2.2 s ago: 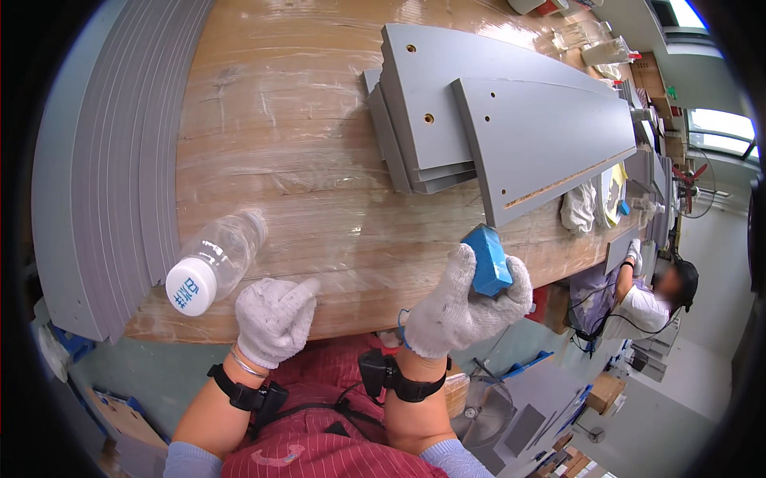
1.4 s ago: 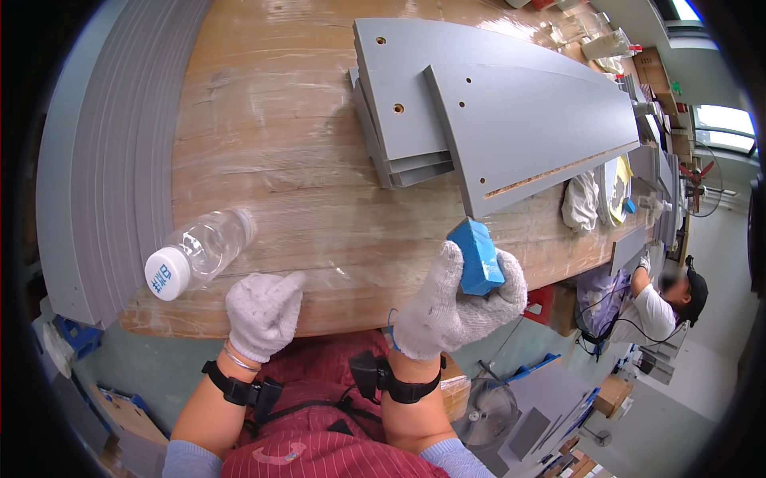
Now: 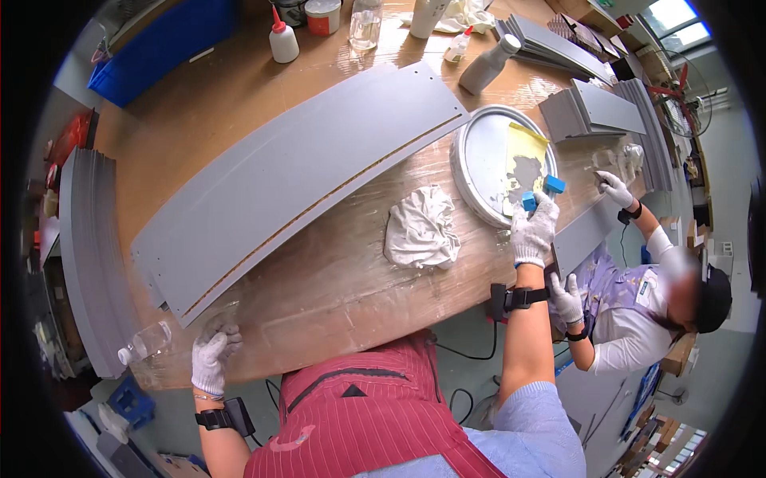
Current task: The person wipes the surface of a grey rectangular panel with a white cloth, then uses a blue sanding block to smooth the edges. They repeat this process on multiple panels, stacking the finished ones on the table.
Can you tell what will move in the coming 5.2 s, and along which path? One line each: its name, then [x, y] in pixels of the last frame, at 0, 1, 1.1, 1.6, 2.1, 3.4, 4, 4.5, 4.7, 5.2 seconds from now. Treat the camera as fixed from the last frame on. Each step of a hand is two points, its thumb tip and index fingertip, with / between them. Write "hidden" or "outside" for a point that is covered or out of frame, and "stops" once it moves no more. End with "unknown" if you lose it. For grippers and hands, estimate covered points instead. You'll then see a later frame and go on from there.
white cloth: [421, 228] [340, 145] [281, 169] [131, 301] [203, 253] [198, 296] [171, 302] [166, 220] [224, 207] [421, 116]
grey grooved panel: [309, 182] [264, 234] [252, 242] [274, 219] [266, 218] [267, 214] [267, 214] [280, 212] [280, 212] [286, 220]
clear water bottle with white cap: [146, 343] [146, 343] [146, 343] [146, 343] [146, 343] [168, 331] [120, 287] stops
left hand: [220, 336]/[222, 317] [179, 335]/[183, 319] [176, 334]/[179, 323] [194, 329]/[184, 311] [178, 327]/[181, 304] [176, 354]/[161, 331] [130, 308]/[125, 286] [156, 310]/[156, 306] [155, 315]/[155, 312] [154, 319]/[150, 319]
right hand: [517, 207]/[533, 197] [333, 145]/[340, 111] [263, 183]/[271, 142] [129, 311]/[128, 296] [189, 254]/[179, 224] [185, 261]/[166, 251] [170, 283]/[151, 268] [169, 271]/[159, 249] [206, 202]/[199, 183] [405, 66]/[402, 57]

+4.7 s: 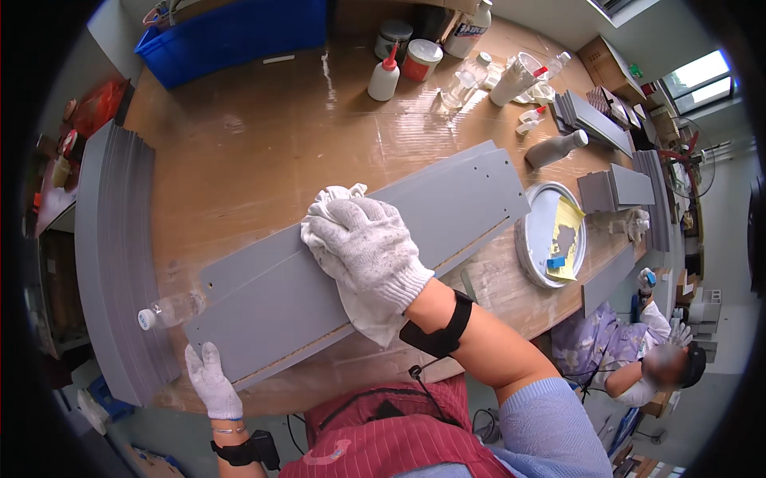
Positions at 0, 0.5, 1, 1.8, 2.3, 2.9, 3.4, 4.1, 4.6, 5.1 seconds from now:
white cloth: [347, 257] [511, 194] [467, 211] [470, 249] [373, 303] [275, 379] [364, 348] stops
grey grooved panel: [371, 257] [374, 265] [378, 262] [364, 260] [354, 266] [354, 264] [361, 260] [356, 263] [363, 244] [359, 263]
left hand: [205, 344]/[196, 337] [201, 348]/[187, 342] [192, 343]/[184, 335] [201, 338]/[188, 332] [214, 330]/[207, 318] [215, 337]/[223, 319] [217, 359]/[221, 340] [222, 358]/[222, 338] [217, 352]/[232, 343] [217, 361]/[226, 342]
right hand: [323, 247]/[314, 223] [507, 146]/[505, 136] [457, 239]/[455, 218] [472, 242]/[481, 222] [367, 327]/[357, 307] [286, 403]/[271, 392] [382, 321]/[390, 299] [403, 292]/[402, 289] [420, 277]/[416, 272] [408, 288]/[404, 282]

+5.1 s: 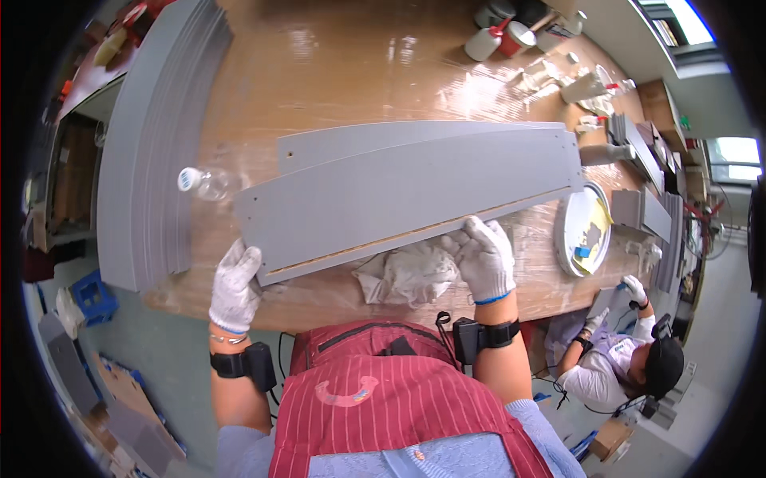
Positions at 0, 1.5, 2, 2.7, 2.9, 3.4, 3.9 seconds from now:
grey grooved panel: [419, 194] [463, 214] [478, 200] [505, 169] [502, 166] [482, 165] [478, 162]
left hand: [256, 247]/[268, 231] [328, 230]/[336, 215] [321, 203]/[338, 197] [319, 172]/[327, 154] [317, 177]/[325, 157] [327, 176]/[338, 160] [333, 177]/[341, 163]
right hand: [474, 221]/[472, 215] [521, 257]/[520, 247] [523, 241]/[525, 239] [518, 198]/[513, 190] [515, 196]/[513, 202] [562, 200]/[577, 192] [565, 195]/[580, 185]

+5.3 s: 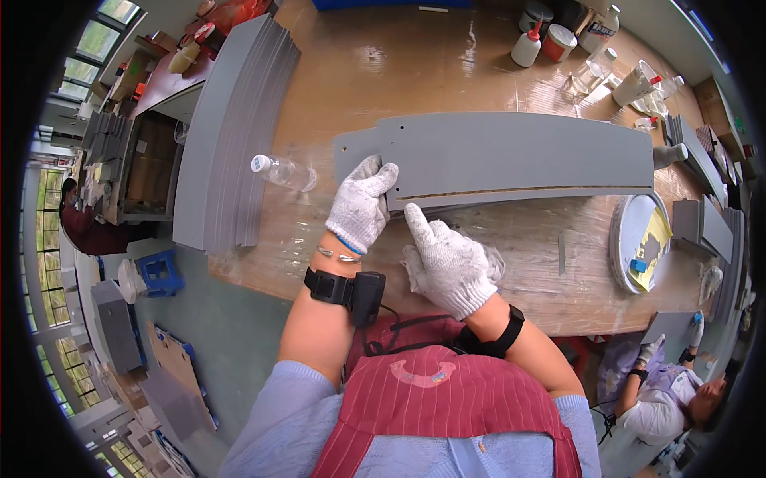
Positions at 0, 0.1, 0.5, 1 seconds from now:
left hand: [389, 164]/[403, 151] [391, 164]/[406, 150] [389, 163]/[400, 150] [377, 163]/[385, 150]
right hand: [410, 253]/[415, 208] [405, 253]/[409, 209] [402, 251]/[403, 210] [460, 216]/[466, 212]

